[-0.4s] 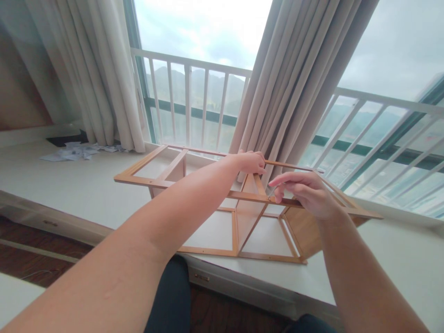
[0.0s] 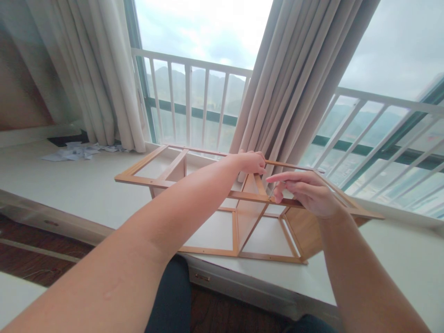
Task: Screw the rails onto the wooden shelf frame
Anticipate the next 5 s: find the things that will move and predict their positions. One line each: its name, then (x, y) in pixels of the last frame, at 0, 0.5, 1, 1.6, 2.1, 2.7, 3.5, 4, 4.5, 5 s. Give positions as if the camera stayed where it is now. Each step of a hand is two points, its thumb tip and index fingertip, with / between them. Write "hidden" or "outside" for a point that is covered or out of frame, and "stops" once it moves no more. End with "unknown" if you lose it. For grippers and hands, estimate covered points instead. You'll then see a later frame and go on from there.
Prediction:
left hand: (267, 174)/(259, 176) (267, 174)/(259, 176) (267, 173)/(259, 176) (268, 174)/(260, 176) (267, 173)/(259, 175) (268, 173)/(258, 176) (268, 173)/(259, 175) (267, 173)/(259, 175) (267, 169)/(261, 170) (252, 216)/(263, 229)
right hand: (286, 187)/(269, 182) (285, 184)/(268, 181) (285, 184)/(269, 183) (285, 184)/(270, 183) (282, 185)/(273, 187) (278, 185)/(273, 189) (275, 181)/(280, 192) (272, 179)/(276, 192) (270, 179)/(273, 193) (272, 180)/(272, 194)

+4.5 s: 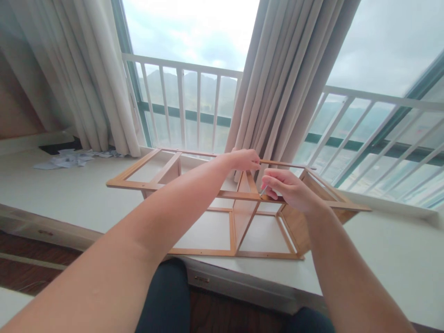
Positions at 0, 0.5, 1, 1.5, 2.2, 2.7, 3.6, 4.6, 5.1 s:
left hand: (260, 168)/(255, 170) (237, 215)/(250, 227) (196, 235)/(197, 233) (195, 235)/(197, 237) stops

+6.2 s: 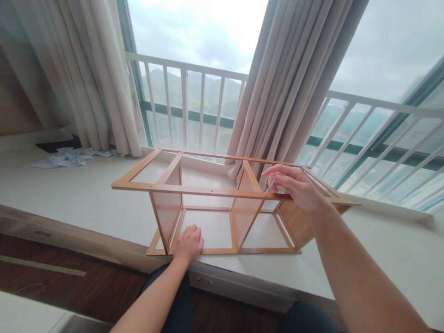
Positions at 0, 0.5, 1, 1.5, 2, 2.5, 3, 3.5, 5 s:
right hand: (273, 176)/(264, 176) (272, 177)/(265, 178) (272, 177)/(265, 178) (271, 177)/(265, 178) (271, 177)/(266, 179) (271, 177)/(269, 179) (271, 178)/(272, 180) (271, 178)/(276, 188) (271, 176)/(275, 189)

